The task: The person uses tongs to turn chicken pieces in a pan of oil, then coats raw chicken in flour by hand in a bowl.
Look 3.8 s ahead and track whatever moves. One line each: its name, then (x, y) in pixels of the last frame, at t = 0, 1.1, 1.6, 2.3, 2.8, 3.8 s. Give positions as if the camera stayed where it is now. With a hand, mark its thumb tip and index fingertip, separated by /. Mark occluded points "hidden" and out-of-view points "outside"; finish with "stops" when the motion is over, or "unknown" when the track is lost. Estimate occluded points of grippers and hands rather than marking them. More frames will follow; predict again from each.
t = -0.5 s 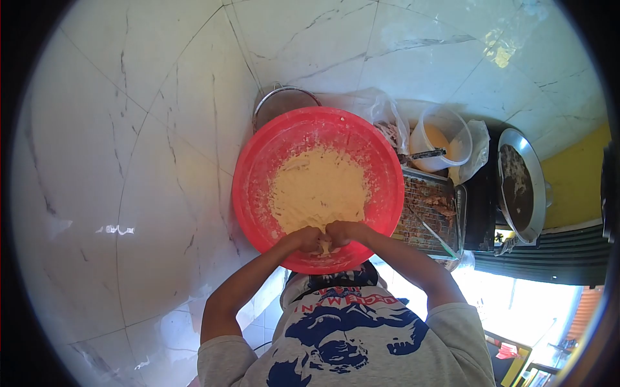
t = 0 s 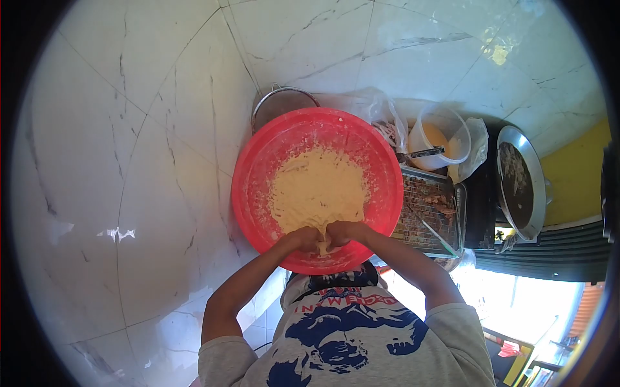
flour-coated chicken foot: (324, 246) hidden hidden (333, 191) (331, 191) (327, 191)
left hand: (315, 252)/(320, 243) (302, 230)/(302, 214) (298, 223)/(300, 210) (298, 209)/(296, 198) (294, 185)/(283, 196) (320, 190)/(327, 190)
right hand: (331, 249)/(335, 241) (324, 225)/(330, 212) (315, 232)/(316, 224) (337, 186)/(340, 184) (331, 177)/(336, 183) (340, 184)/(337, 175)

